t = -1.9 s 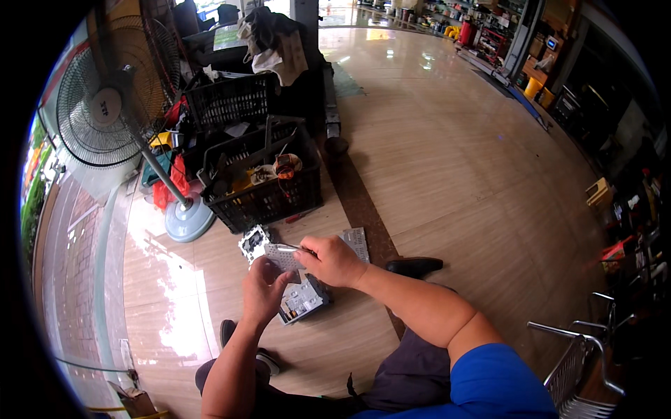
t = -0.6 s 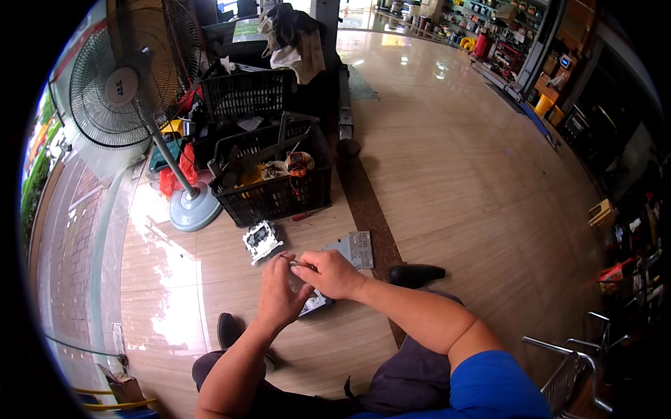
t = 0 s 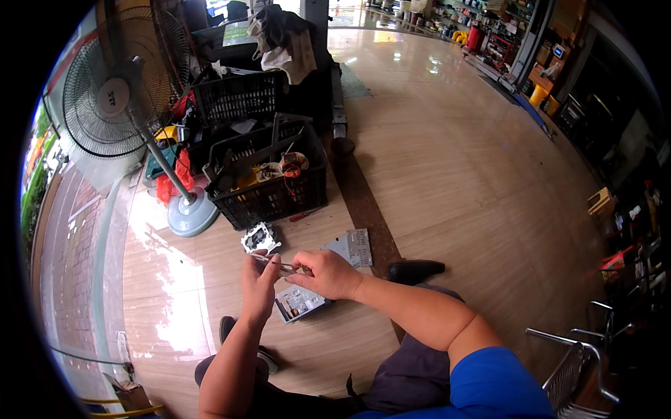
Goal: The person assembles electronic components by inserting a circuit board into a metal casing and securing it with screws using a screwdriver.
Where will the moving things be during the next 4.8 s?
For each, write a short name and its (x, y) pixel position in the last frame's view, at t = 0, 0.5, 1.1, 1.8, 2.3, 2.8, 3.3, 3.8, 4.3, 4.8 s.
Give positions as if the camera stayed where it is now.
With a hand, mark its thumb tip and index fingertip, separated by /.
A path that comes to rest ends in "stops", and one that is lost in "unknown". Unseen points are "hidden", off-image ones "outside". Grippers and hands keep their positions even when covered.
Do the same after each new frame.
perforated metal plate: (275, 266) (278, 269) (283, 258) (281, 262) (295, 263) (300, 267) (305, 262) (306, 261) (306, 262) (302, 256)
small screwdriver: (292, 268) (288, 266) (298, 256) (304, 253) (308, 254) (308, 259) (319, 240) stops
left hand: (274, 259)/(268, 252) (275, 260)/(269, 251) (284, 272)/(272, 242) (296, 275)/(271, 248) (311, 281)/(288, 253) (314, 287)/(295, 253) (319, 294)/(293, 242) (311, 294)/(292, 243) (309, 292)/(295, 252) (304, 285)/(291, 253)
right hand: (291, 279)/(298, 268) (291, 271)/(300, 268) (296, 260)/(302, 261) (295, 260)/(305, 259) (299, 265)/(302, 252) (306, 282)/(293, 246) (318, 259)/(300, 237) (325, 251)/(300, 233) (321, 250)/(296, 237) (313, 238)/(306, 241)

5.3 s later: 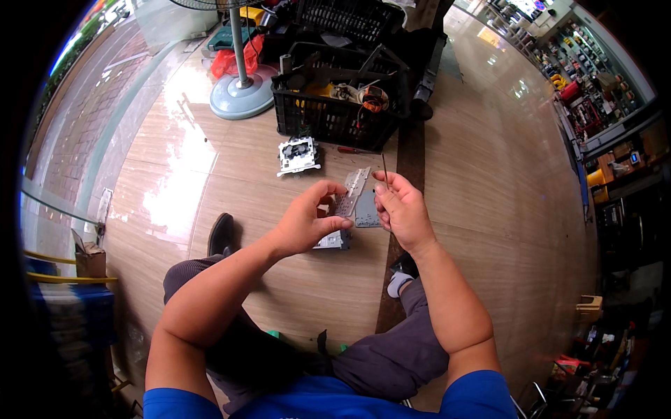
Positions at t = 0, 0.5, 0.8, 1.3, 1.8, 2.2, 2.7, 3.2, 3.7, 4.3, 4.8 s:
perforated metal plate: (352, 194) (350, 195) (354, 194) (352, 193) (353, 194) (358, 178) (335, 187) (324, 179) (322, 184) (332, 192) (334, 197)
small screwdriver: (387, 182) (393, 178) (395, 179) (395, 179) (395, 179) (400, 178) (365, 187) (362, 193) (375, 177) (352, 187) (353, 194)
left hand: (348, 227)/(346, 196) (324, 175)/(345, 191) (326, 180)/(340, 189) (328, 180)/(337, 192) (327, 180)/(338, 187) (327, 177)/(342, 169) (350, 222)/(354, 167) (338, 198)/(333, 168) (318, 201)/(317, 168) (312, 206)/(317, 170) (315, 207)/(320, 172)
right hand: (378, 185)/(370, 179) (381, 181)/(380, 189) (383, 181)/(381, 191) (382, 181)/(381, 189) (381, 182)/(381, 190) (393, 176)/(391, 187) (363, 190)/(356, 198) (350, 200)/(344, 198) (372, 186)/(374, 169) (366, 202)/(364, 193) (366, 207)/(366, 203)

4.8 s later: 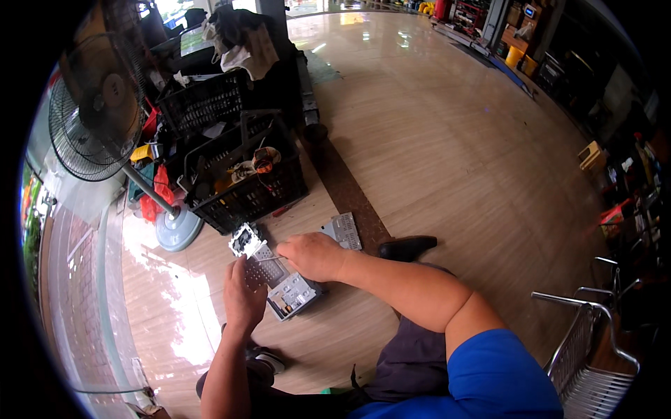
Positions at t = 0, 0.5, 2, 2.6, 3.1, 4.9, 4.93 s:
perforated metal plate: (264, 269) (274, 272) (277, 274) (275, 274) stops

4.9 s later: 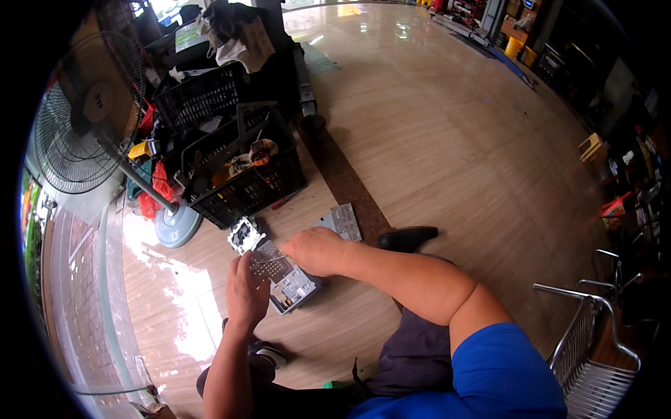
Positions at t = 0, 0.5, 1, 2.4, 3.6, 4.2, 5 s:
left hand: (261, 282)/(248, 252) (267, 285)/(261, 259) (267, 284)/(259, 258) (267, 284)/(260, 258) (270, 284)/(259, 257) (272, 282)/(258, 257) (266, 275)/(251, 257)
right hand: (302, 256)/(296, 254) (304, 258)/(297, 255) (297, 257)/(294, 256) (301, 260)/(297, 257) (295, 263)/(291, 260) (292, 258)/(289, 253) (286, 264)/(295, 249)

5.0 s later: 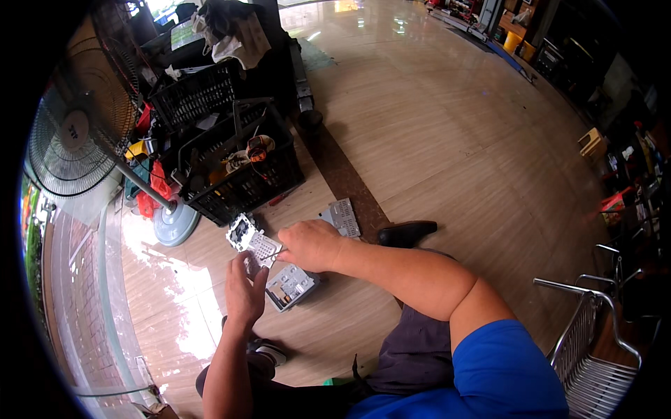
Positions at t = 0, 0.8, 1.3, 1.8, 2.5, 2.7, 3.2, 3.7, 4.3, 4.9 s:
perforated metal plate: (262, 251) (259, 248) (261, 250) (270, 269) (264, 257) (265, 257) (264, 250) (274, 261) (278, 274) (261, 270)
small screwdriver: (278, 252) (275, 256) (274, 259) (275, 266) (280, 261) (280, 262) (279, 252) (283, 256) (286, 266) (276, 268)
left hand: (263, 272)/(248, 254) (263, 269)/(243, 253) (269, 271)/(246, 254) (281, 279)/(260, 261) (265, 270)/(246, 253) (266, 270)/(246, 253) (269, 273)/(246, 251) (286, 293)/(260, 251) (285, 306)/(268, 255) (276, 289)/(245, 250)
right hand: (283, 260)/(291, 245) (272, 265)/(285, 243) (276, 264)/(283, 242) (278, 270)/(284, 255) (279, 268)/(292, 254) (277, 273)/(293, 255) (278, 264)/(292, 243) (291, 266)/(294, 244) (293, 274)/(285, 252) (278, 274)/(287, 266)

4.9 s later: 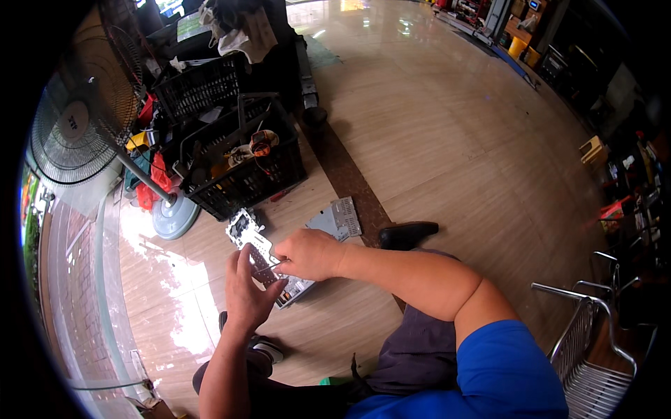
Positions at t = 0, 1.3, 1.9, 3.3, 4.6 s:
perforated metal plate: (263, 266) (278, 274) (271, 267) (280, 269) (273, 261)
small screwdriver: (279, 264) (288, 258) (283, 238) (285, 239) hidden
left hand: (278, 286)/(247, 245) (269, 287)/(266, 248) (273, 287)/(248, 247) (272, 291)/(264, 256) (275, 287)/(257, 258)
right hand: (281, 270)/(290, 263) (295, 273)/(300, 268) (284, 248)/(288, 242) (284, 247)/(289, 244) (294, 285)/(281, 229)

